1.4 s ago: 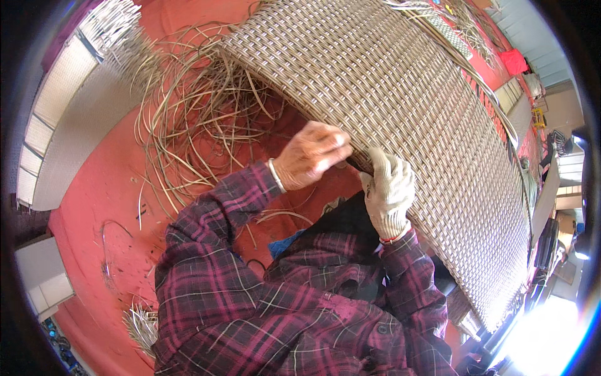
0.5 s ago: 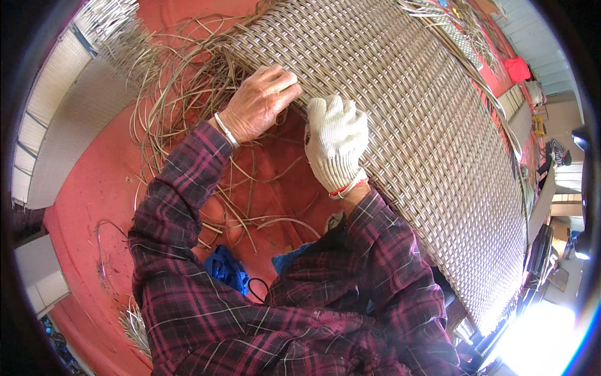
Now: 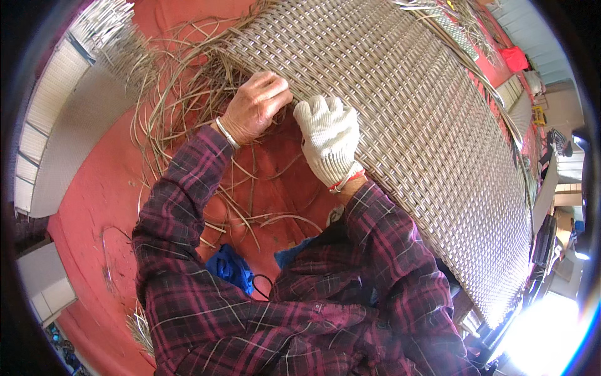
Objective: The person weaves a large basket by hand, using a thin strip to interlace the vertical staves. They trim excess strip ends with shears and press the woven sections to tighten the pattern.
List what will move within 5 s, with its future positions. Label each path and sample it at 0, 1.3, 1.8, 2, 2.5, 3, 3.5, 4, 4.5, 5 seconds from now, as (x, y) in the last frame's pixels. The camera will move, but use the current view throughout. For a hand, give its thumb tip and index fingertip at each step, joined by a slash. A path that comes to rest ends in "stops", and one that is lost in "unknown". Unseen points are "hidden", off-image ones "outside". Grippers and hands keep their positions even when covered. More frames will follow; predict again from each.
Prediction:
left hand: (282, 103)/(286, 98) (309, 122)/(311, 122) (303, 125)/(308, 119) (249, 88)/(242, 75) (252, 66)/(248, 57) (254, 65)/(251, 66) (236, 61)/(244, 54) (230, 50)/(240, 50) (215, 85)/(217, 72) (234, 62)/(256, 50)
right hand: (301, 119)/(301, 114) (334, 139)/(334, 133) (337, 140)/(333, 131) (323, 131)/(319, 111) (296, 102)/(284, 86) (285, 94)/(284, 90) (285, 96)/(281, 90) (285, 97)/(281, 91) (282, 94)/(283, 71) (284, 103)/(288, 80)

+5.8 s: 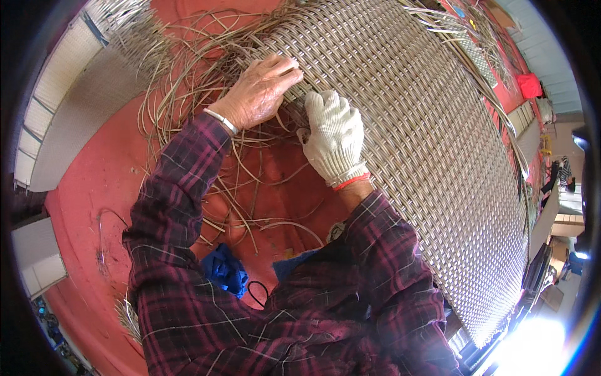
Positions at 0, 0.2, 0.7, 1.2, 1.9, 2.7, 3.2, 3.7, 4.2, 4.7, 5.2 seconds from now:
large woven wicker basket: (416, 127) (416, 127) (416, 127) (416, 127) (416, 127) (416, 127) (416, 127) (464, 223) (465, 226) (458, 227) (458, 230)
left hand: (276, 88)/(297, 77) (270, 95)/(289, 86) (278, 120)/(310, 115) (317, 151)/(337, 141) (312, 148)/(336, 128) (341, 197)/(387, 182) (354, 199)/(390, 178) (395, 255)/(431, 249) (404, 245)/(438, 245) (409, 245)/(437, 252) (404, 278)/(432, 270)
right hand: (304, 125)/(313, 105) (310, 133)/(310, 111) (344, 174)/(345, 148) (351, 181)/(355, 164) (369, 198)/(395, 170) (387, 232)/(407, 211) (444, 316)/(460, 317) (438, 307)/(459, 310) (455, 313)/(456, 302) (455, 312)/(457, 305) (438, 332)/(436, 329)

